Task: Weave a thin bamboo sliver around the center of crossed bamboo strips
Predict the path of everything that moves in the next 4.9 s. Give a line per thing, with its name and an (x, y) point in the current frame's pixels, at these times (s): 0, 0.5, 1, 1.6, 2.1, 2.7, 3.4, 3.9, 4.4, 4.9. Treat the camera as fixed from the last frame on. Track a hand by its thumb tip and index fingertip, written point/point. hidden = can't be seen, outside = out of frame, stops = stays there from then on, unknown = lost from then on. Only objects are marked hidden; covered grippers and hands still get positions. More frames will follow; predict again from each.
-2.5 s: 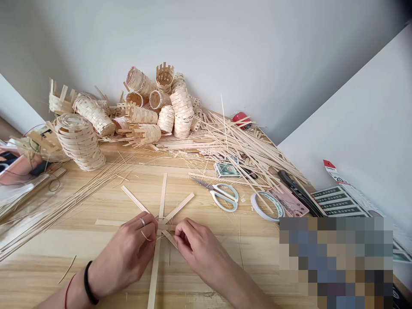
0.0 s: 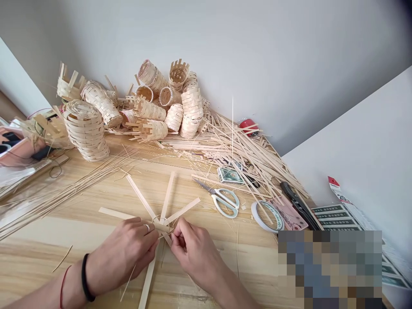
thin bamboo sliver: (164, 235) (161, 236) (161, 237) (163, 238) (161, 237) (164, 243) (161, 251) (162, 244) (165, 239) (167, 236)
left hand: (156, 239)/(150, 254) (158, 234)/(162, 218) (159, 235)/(162, 219) (164, 236)/(164, 222) (158, 233)/(171, 214) (160, 247)/(172, 211) (163, 248)/(170, 206) (158, 229)/(151, 234) (155, 247)/(156, 257) (151, 249)/(156, 256)
right hand: (177, 238)/(177, 243) (176, 239)/(174, 245) (176, 238)/(174, 244) (172, 238)/(170, 243) (171, 242)/(169, 251) (171, 241)/(170, 249) (171, 251)/(170, 261) (171, 247)/(169, 253) (174, 242)/(171, 250) (177, 237)/(174, 246)

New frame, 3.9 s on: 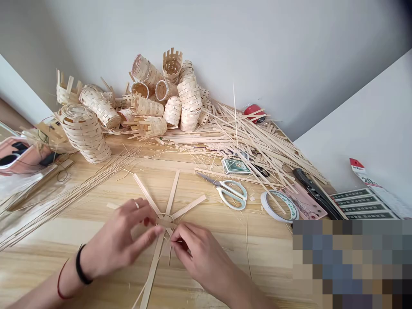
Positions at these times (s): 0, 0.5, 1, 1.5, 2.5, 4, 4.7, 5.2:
star of crossed flat bamboo strips: (165, 222) (167, 222) (166, 225) (166, 224) (167, 217) (170, 215) (169, 209) (167, 212)
thin bamboo sliver: (167, 239) (170, 235) (172, 232) (174, 228) (175, 227) (180, 224) (180, 219) (178, 222)
left hand: (161, 225)/(154, 230) (161, 243)/(162, 253) (156, 244)/(161, 251) (159, 237)/(161, 248) (154, 215)/(157, 214) (156, 215)/(159, 218) (155, 214)/(160, 213) (144, 213)/(158, 205)
right hand: (177, 242)/(174, 248) (180, 237)/(176, 245) (182, 232)/(179, 241) (184, 227)/(182, 237) (183, 225)/(181, 233) (187, 221)/(181, 229) (186, 222)/(180, 232) (183, 223)/(180, 236)

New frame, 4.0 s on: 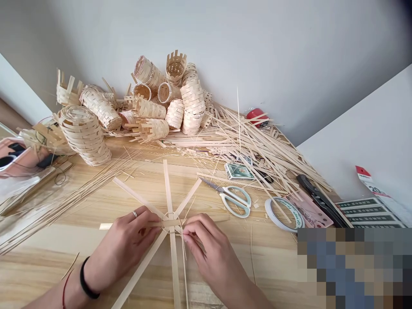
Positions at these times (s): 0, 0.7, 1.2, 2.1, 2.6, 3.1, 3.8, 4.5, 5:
star of crossed flat bamboo strips: (172, 224) (171, 218) (169, 221) (162, 232) (165, 237) (167, 239) (169, 241) (166, 246) (165, 247)
thin bamboo sliver: (182, 233) (183, 228) (181, 231) (169, 243) (171, 249) (171, 252) (171, 257) stops
left hand: (157, 224)/(161, 227) (157, 223)/(162, 221) (145, 222)/(160, 214) (153, 242)/(171, 223) (159, 253)/(178, 224) (159, 249)/(174, 229) (158, 253)/(173, 235) (159, 258)/(174, 236) (157, 259)/(170, 249)
right hand: (190, 231)/(184, 239) (189, 231)/(183, 243) (186, 233)/(182, 247) (173, 256)/(169, 256) (177, 249)/(175, 262) (177, 251)/(175, 265) (179, 258)/(178, 271) (177, 255)/(177, 265) (176, 255)/(177, 266)

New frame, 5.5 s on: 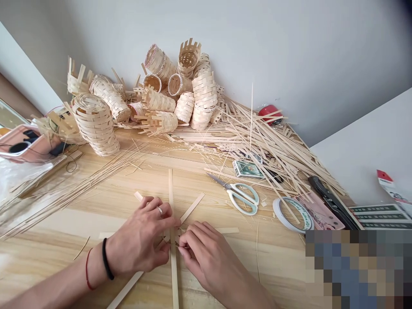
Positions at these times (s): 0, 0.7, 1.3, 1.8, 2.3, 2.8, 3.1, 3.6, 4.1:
thin bamboo sliver: (178, 245) (178, 249) (180, 233) (183, 233) (183, 235) (183, 233) (183, 234) (180, 242) (183, 237)
left hand: (162, 244)/(178, 232) (166, 226)/(175, 225) (165, 221)/(168, 230) (163, 219)/(165, 231) (156, 219)/(162, 230) (163, 218)/(164, 224) (176, 251)/(183, 231) (166, 236)/(176, 232) (164, 237)/(185, 228)
right hand: (183, 243)/(183, 254) (184, 244)/(184, 251) (189, 234)/(183, 239) (196, 237)/(193, 242) (194, 235)/(201, 243) (193, 235)/(196, 241) (191, 234)/(190, 242) (192, 235)/(185, 235) (196, 225)/(185, 219)

